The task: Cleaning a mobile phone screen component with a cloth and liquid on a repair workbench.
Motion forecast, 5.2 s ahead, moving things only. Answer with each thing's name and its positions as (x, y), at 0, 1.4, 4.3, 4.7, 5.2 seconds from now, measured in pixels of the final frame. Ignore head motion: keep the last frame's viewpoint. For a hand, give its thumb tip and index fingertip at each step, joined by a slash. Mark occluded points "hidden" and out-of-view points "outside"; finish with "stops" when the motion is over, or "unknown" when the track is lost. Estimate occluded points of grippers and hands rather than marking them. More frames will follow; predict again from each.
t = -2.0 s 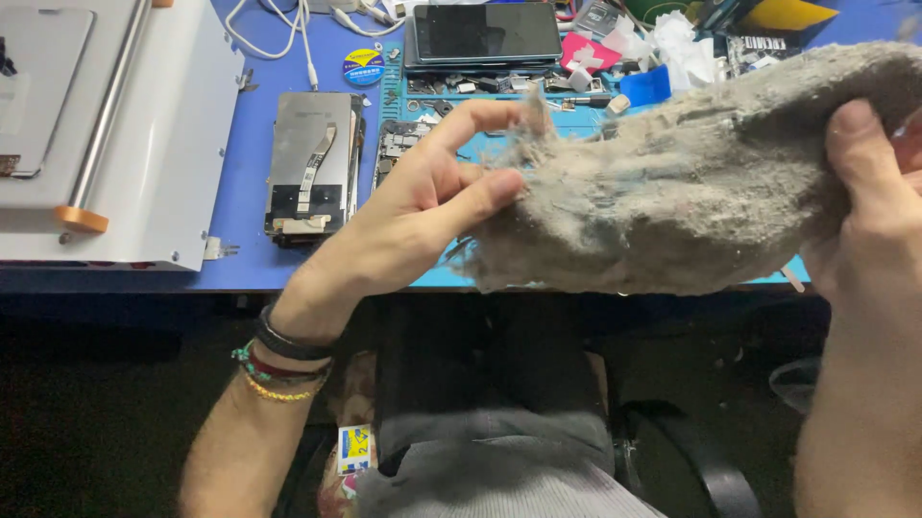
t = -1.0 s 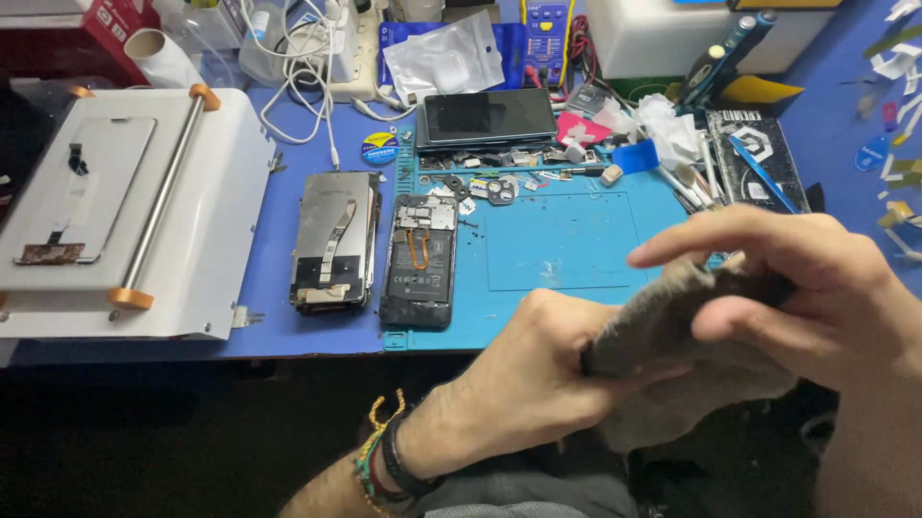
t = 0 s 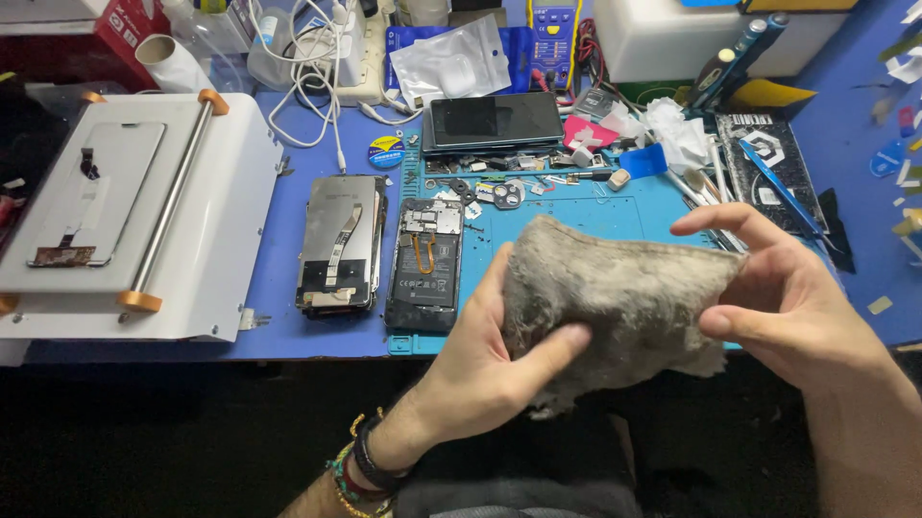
worn grey cleaning cloth: (617, 309) (515, 431) (225, 466) (243, 393) (235, 420)
left hand: (583, 329)/(566, 252) (489, 432)/(481, 425) (243, 512)/(258, 503) (249, 413)/(228, 429) (183, 447)/(224, 437)
right hand: (704, 320)/(678, 228) (536, 462)/(564, 446) (192, 485)/(200, 474) (200, 419)/(213, 408) (252, 418)/(255, 398)

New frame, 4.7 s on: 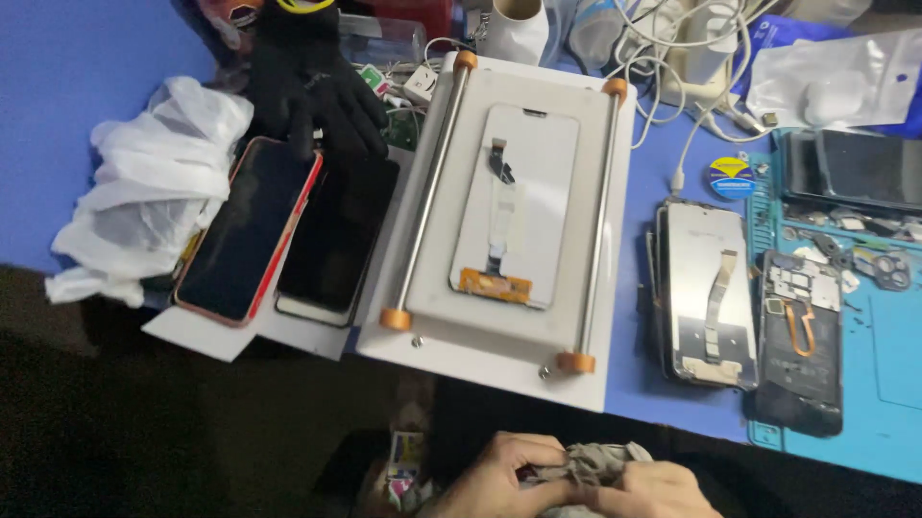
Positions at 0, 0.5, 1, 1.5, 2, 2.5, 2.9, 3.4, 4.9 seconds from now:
worn grey cleaning cloth: (594, 468) outside (775, 376) (611, 307) (604, 322) (621, 243) (610, 288) (616, 243) (597, 249)
left hand: (583, 484)/(554, 494) outside (541, 374)/(521, 297) (531, 368)/(523, 292) (519, 354)/(524, 287) (525, 346)/(525, 289) (517, 335)/(522, 288) (511, 326)/(523, 286) (536, 333)/(532, 294)
right hand: (588, 508)/(574, 484) (639, 517)/(615, 480) (738, 389)/(726, 366) (623, 322)/(609, 279) (623, 302)/(609, 291) (630, 291)/(610, 263) (620, 306)/(617, 277) (609, 273)/(616, 250) (592, 265)/(593, 252)

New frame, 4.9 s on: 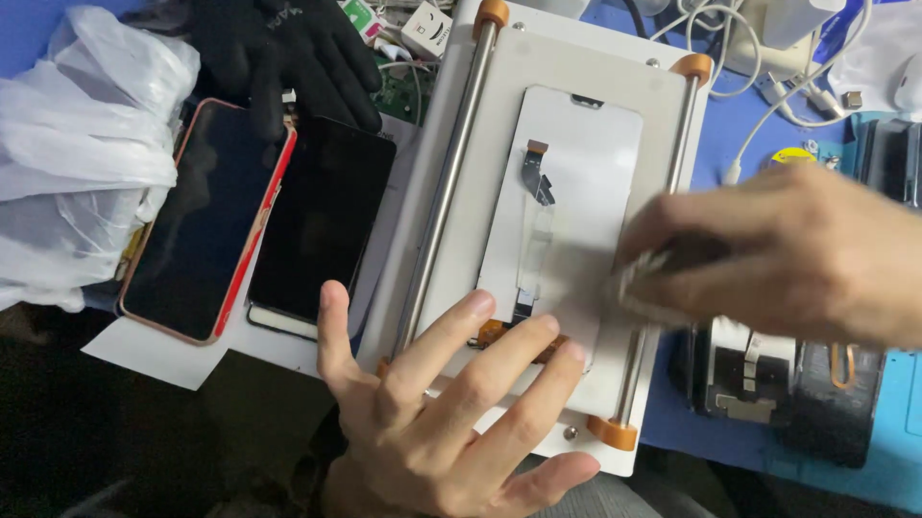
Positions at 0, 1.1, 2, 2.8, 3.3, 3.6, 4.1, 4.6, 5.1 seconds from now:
worn grey cleaning cloth: (651, 276) (696, 116) (670, 176) (709, 367) (695, 187) (672, 260) (703, 170) (756, 93) (620, 292)
left hand: (597, 464)/(575, 356) (587, 454)/(571, 354) (604, 449)/(575, 354) (598, 501)/(587, 353) (609, 499)/(586, 351) (597, 493)/(586, 345) (591, 433)/(586, 348) (598, 498)/(584, 357) (594, 497)/(580, 351)
right hand: (643, 297)/(646, 279) (687, 167)/(700, 153) (678, 201)/(666, 188) (680, 371)/(674, 362) (699, 198)/(680, 183) (675, 251)/(668, 245) (685, 172)/(671, 170) (728, 123)/(730, 76) (639, 301)/(630, 249)

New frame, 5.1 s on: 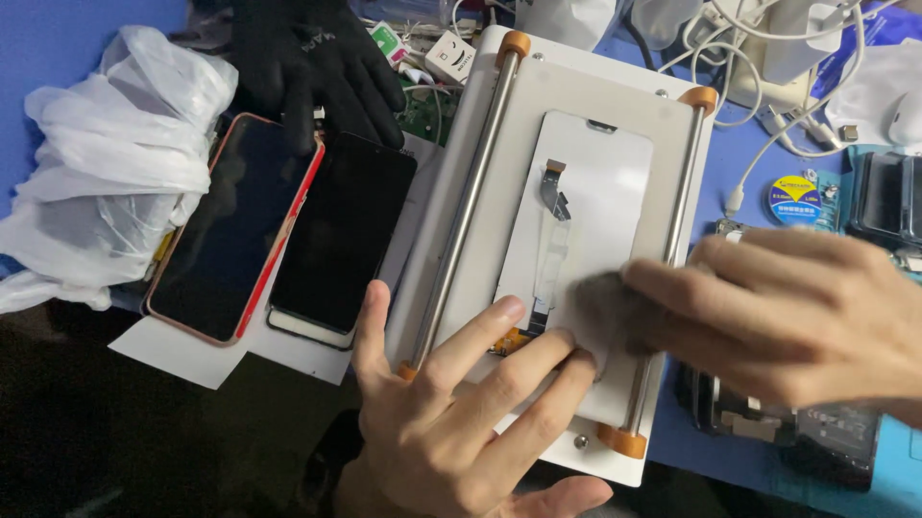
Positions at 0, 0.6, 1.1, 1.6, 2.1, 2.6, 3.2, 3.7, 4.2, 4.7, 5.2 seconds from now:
worn grey cleaning cloth: (627, 309) (637, 299) (668, 135) (646, 180) (625, 276) (689, 121) (650, 128) (606, 253) (689, 102) (619, 124) (569, 214)
left hand: (604, 498)/(589, 364) (620, 505)/(596, 359) (621, 513)/(608, 359) (619, 512)/(608, 366) outside/(615, 366) outside/(597, 344) outside/(601, 347) (616, 510)/(604, 341) (613, 516)/(605, 341) (608, 516)/(601, 346) (608, 510)/(596, 341)
right hand: (645, 319)/(636, 269) (658, 305)/(656, 268) (713, 145)/(678, 139) (672, 183)/(668, 166) (650, 288)/(653, 252) (700, 148)/(687, 134) (681, 152)/(654, 136) (647, 252)/(637, 220) (698, 148)/(690, 121) (646, 141)/(634, 143) (598, 212)/(598, 230)

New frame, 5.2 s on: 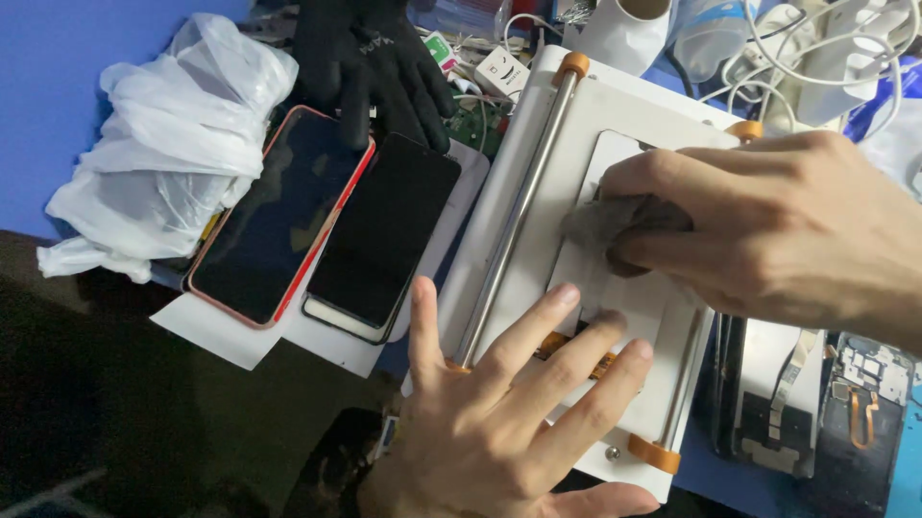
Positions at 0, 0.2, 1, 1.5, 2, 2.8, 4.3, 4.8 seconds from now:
worn grey cleaning cloth: (617, 227) (622, 177) (647, 155) (720, 134) (818, 111) (763, 163) (748, 162) (691, 136)
left hand: (664, 508)/(648, 348) (666, 509)/(642, 351) outside/(646, 359) outside/(648, 356) outside/(659, 359) (720, 358)/(670, 221) (682, 357)/(668, 209) (695, 349)/(648, 222)
right hand: (646, 227)/(643, 245) (665, 184)/(637, 184) (687, 175)/(657, 172) (745, 166)/(722, 150) (808, 28)/(800, 102) (726, 155)/(717, 190) (702, 180)/(740, 193) (669, 161)/(752, 179)

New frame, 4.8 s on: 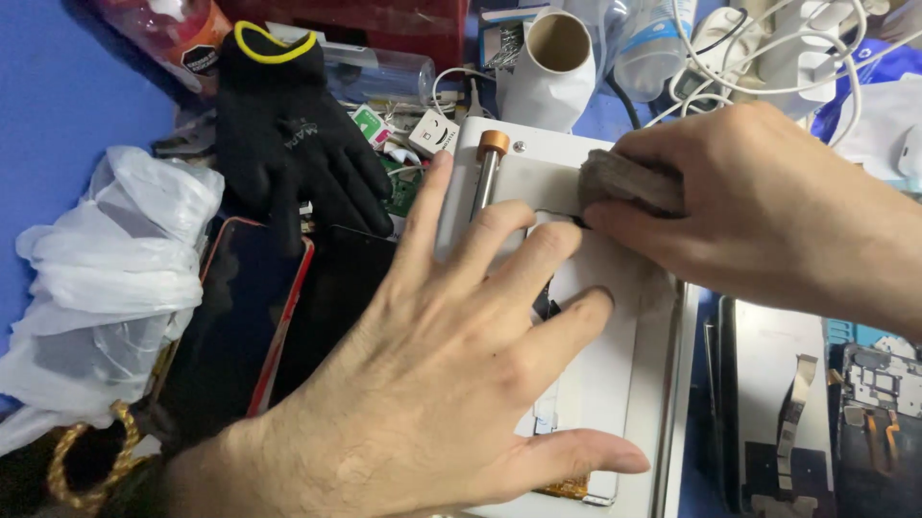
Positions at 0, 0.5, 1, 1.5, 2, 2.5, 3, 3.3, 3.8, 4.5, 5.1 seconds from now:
worn grey cleaning cloth: (628, 184) (647, 183) (609, 175) (568, 186) (666, 178) (646, 191) (610, 199) (614, 184) (591, 177) (571, 175) (641, 182)
left hand: (641, 469)/(579, 317) (578, 392)/(533, 273) (578, 408)/(537, 229) (578, 403)/(528, 195) (570, 419)/(536, 229) (626, 462)/(576, 304) (604, 474)/(570, 305) (618, 476)/(560, 311) (614, 475)/(562, 313) (647, 479)/(570, 310) (620, 408)/(619, 238)
right hand: (611, 211)/(698, 223) (609, 208)/(684, 217) (574, 199)/(661, 211) (576, 201)/(635, 212) (628, 196)/(669, 196) (615, 209)/(667, 214) (592, 216)/(613, 209) (581, 214)/(649, 217) (574, 201)/(627, 210) (561, 199)/(614, 208) (631, 211)/(713, 214)

